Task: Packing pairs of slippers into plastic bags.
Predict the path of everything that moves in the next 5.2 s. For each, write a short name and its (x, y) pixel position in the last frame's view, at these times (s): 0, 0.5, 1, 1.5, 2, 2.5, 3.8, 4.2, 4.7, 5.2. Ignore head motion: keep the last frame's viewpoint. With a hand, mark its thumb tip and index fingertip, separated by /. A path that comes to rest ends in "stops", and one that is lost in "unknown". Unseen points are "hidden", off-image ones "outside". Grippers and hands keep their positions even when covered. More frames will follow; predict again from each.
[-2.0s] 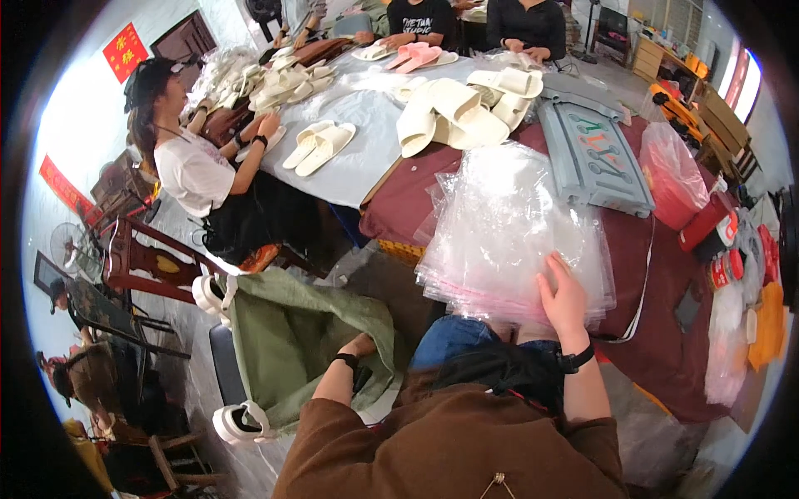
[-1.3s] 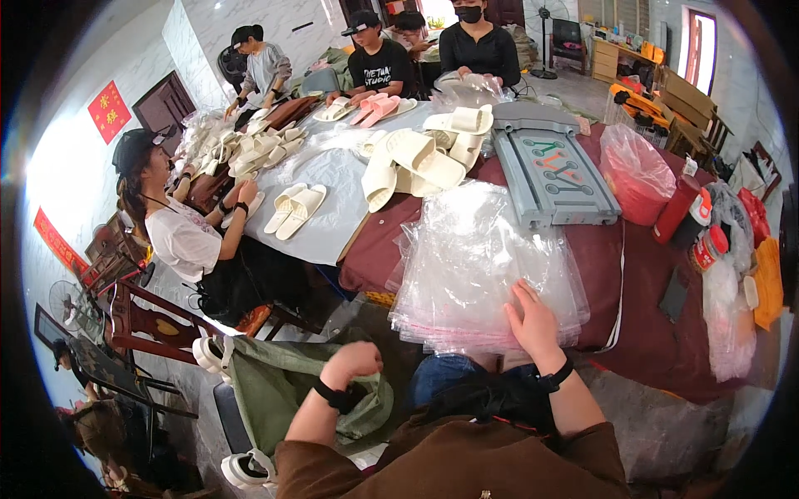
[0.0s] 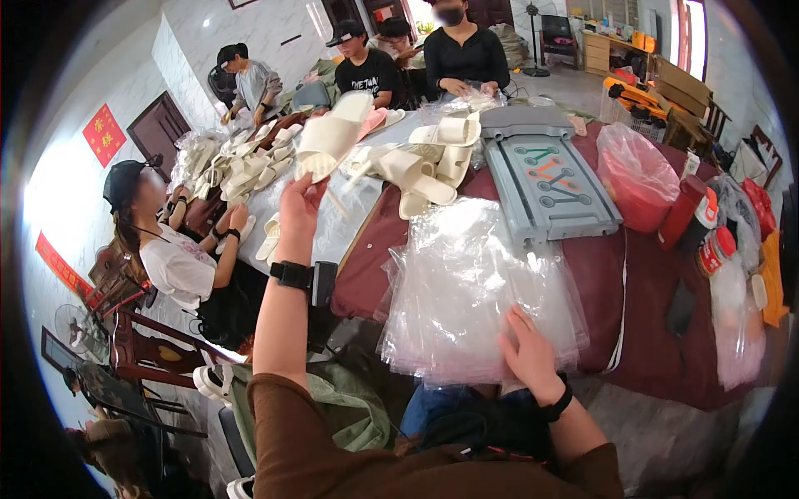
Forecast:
pair of cream slippers: (342, 143) (411, 160) (525, 303) (475, 324) (478, 281) (476, 286) (546, 345) (558, 374) (523, 378) (516, 349)
clear plastic bag: (474, 291) (474, 291) (474, 291) (474, 291) (474, 291) (474, 291) (473, 292) (455, 306) (485, 290) (486, 287)
left hand: (306, 174)/(311, 172) (326, 170)/(354, 166) (455, 249)/(471, 249) (429, 240)/(458, 244) (446, 225)/(432, 221) (475, 334)/(447, 280) (457, 350)/(465, 328) (451, 356)/(447, 331) (479, 340)/(486, 316) (471, 335)/(479, 301)
right hand: (504, 339)/(511, 315) (510, 331)/(516, 309) (525, 318)/(531, 300) (540, 311)/(548, 303) (499, 305)/(502, 294) (486, 302)/(504, 271) (559, 348)/(566, 345) (569, 380)/(570, 361) (533, 386)/(543, 378) (516, 348)/(526, 345)

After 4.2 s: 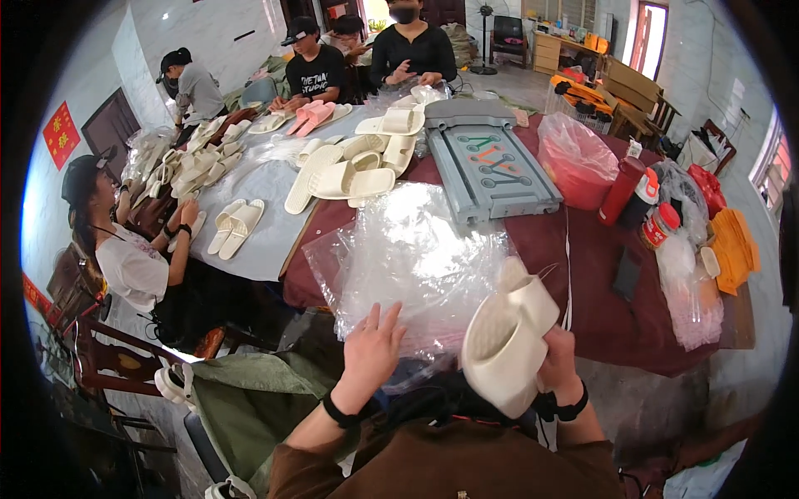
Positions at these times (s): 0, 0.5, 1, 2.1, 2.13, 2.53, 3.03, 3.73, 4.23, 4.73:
pair of cream slippers: (509, 337) (476, 345) (465, 317) (425, 243) (424, 241) (416, 260) (417, 257) (416, 254) (412, 260) (415, 264)
clear plastic bag: (402, 284) (428, 266) (427, 263) (420, 265) (421, 264) (417, 278) (425, 282) (430, 279) (420, 291) (420, 294)
left hand: (403, 330)/(397, 306) (429, 311)/(433, 287) (420, 306)/(424, 272) (432, 339)/(460, 312) (430, 338)/(456, 310) (413, 372)/(385, 306) (425, 328)/(427, 300) (424, 310)/(419, 284) (342, 336)/(353, 309) (356, 350)/(366, 340)
right hand: (521, 341)/(520, 324) (487, 353)/(496, 345) (466, 318)/(474, 314) (427, 254)/(438, 252) (425, 254)/(437, 249) (441, 356)/(433, 319) (504, 318)/(508, 288) (487, 344)/(487, 323) (506, 311)/(500, 289) (502, 319)/(495, 309)

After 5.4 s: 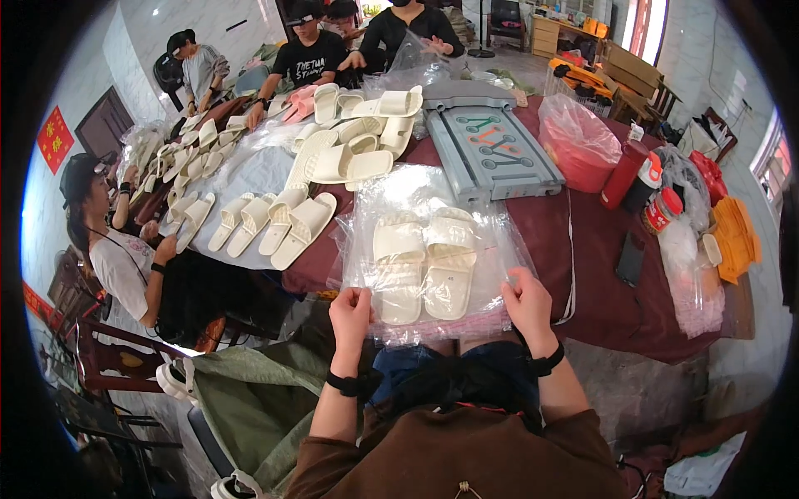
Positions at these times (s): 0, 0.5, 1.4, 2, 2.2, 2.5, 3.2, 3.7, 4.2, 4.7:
pair of cream slippers: (423, 264) (421, 265) (417, 282) (417, 283) (414, 282) (405, 276) (215, 295) (268, 404) hidden hidden
clear plastic bag: (432, 272) (426, 271) (422, 282) (420, 286) (418, 284) (408, 281) (218, 300) (270, 406) hidden hidden
left hand: (365, 288)/(368, 298) (367, 294)/(368, 302) (377, 316)/(378, 310) (405, 332)/(389, 299) (391, 334)/(393, 302) (380, 344)/(397, 310) (232, 336)/(218, 314) (273, 412)/(270, 416) (292, 369)/(285, 372) (290, 271)/(289, 232)
right hand: (504, 286)/(510, 280) (438, 318)/(439, 295) (450, 310)/(464, 280) (450, 314)/(468, 291) (452, 314)/(476, 286) (436, 318)/(446, 274) (463, 301)/(471, 267) stops

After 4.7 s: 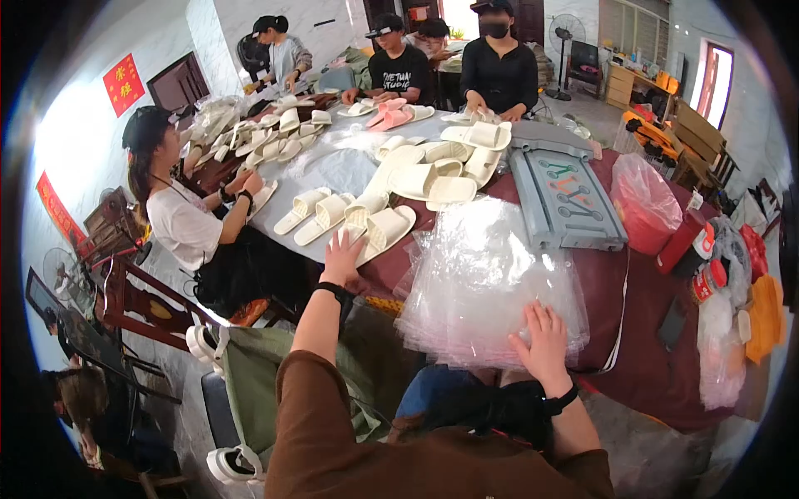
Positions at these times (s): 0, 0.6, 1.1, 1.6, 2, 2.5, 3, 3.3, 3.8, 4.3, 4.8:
pair of cream slippers: (372, 227) (359, 231) (463, 224) (497, 272) (495, 274) (498, 277) (514, 269) (592, 302) (591, 331) (536, 367) (507, 317)
clear plastic bag: (491, 281) (491, 281) (491, 281) (491, 281) (491, 281) (491, 281) (491, 281) (487, 284) (469, 304) (487, 282) (511, 284)
left hand: (350, 271)/(358, 234) (341, 273)/(341, 254) (432, 279)/(437, 253) (481, 311)/(466, 280) (463, 322)/(461, 291) (477, 342)/(483, 314) (476, 348)/(476, 308) (503, 336)/(517, 307) (467, 355)/(483, 336) (502, 299)/(510, 283) (529, 338)/(547, 316)
right hand: (512, 338)/(529, 307) (511, 337)/(527, 308) (510, 336)/(527, 307) (535, 325)/(534, 308) (536, 322)/(542, 313) (511, 303)/(529, 287) (527, 264)/(533, 275) (598, 302)/(592, 293) (601, 330)/(593, 323) (542, 381)/(549, 371) (507, 328)/(517, 326)

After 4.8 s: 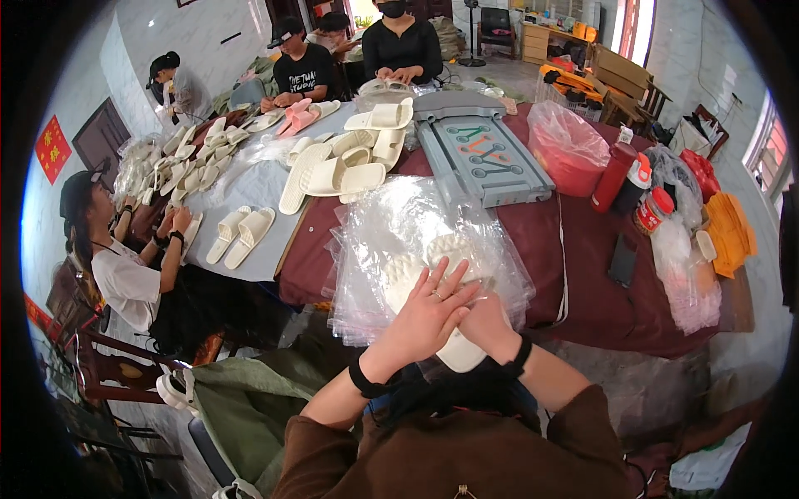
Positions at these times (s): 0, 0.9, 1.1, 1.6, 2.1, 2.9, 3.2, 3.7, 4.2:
pair of cream slippers: (437, 293) (398, 243) (398, 243) (405, 256) (409, 272) stops
clear plastic bag: (431, 259) (405, 275) (414, 277) (419, 272) (417, 277) (415, 271) stops
left hand: (462, 310)/(476, 283) (362, 334)/(366, 300) (373, 334)/(379, 300) (357, 335)/(366, 323) (363, 308)/(363, 310) (420, 317)/(415, 286) (419, 318)/(414, 288) (422, 317)/(415, 285) (379, 306)/(350, 291)
right hand: (443, 304)/(454, 299) (465, 349)/(456, 334) (519, 274)/(513, 256) (501, 303)/(497, 297) (494, 286)/(500, 291) (494, 285)/(503, 276) (415, 328)/(405, 295) (464, 300)/(468, 271) (446, 305)/(450, 277)

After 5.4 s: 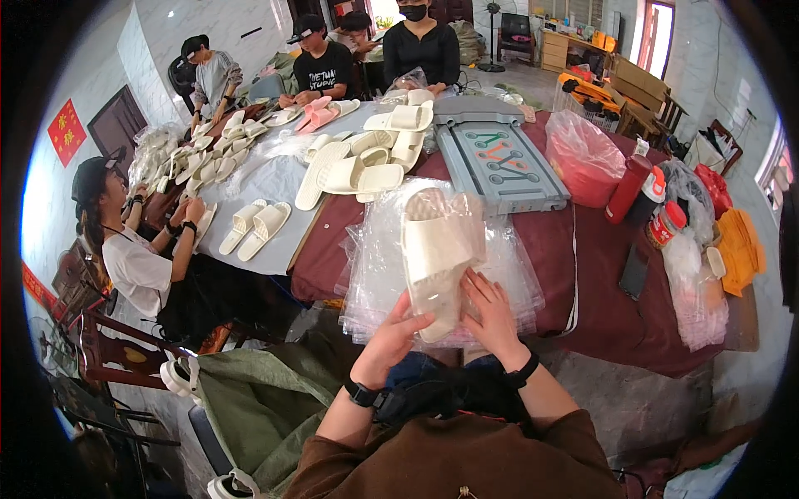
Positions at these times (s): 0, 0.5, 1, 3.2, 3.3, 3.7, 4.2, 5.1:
pair of cream slippers: (439, 256) (357, 265) (239, 382) hidden hidden hidden hidden hidden
clear plastic bag: (442, 257) (365, 268) (240, 389) hidden hidden hidden hidden hidden
pair of cream slippers: (341, 176) (341, 176) (341, 176) (345, 174) (348, 174) (320, 153) (364, 137) (445, 270)
left hand: (431, 312)/(427, 285) (355, 318)/(342, 288) (220, 401)/(214, 388) (359, 190)/(322, 173) (360, 190)/(325, 175) (309, 147)/(299, 157) (303, 110)/(310, 115) (405, 274)/(403, 241)
right hand: (462, 313)/(466, 280) (491, 300)/(490, 276) (482, 306)/(481, 281) (477, 320)/(478, 293) (478, 320)/(479, 293) (477, 318)/(478, 293) (479, 310)/(480, 286) (485, 264)/(493, 231)

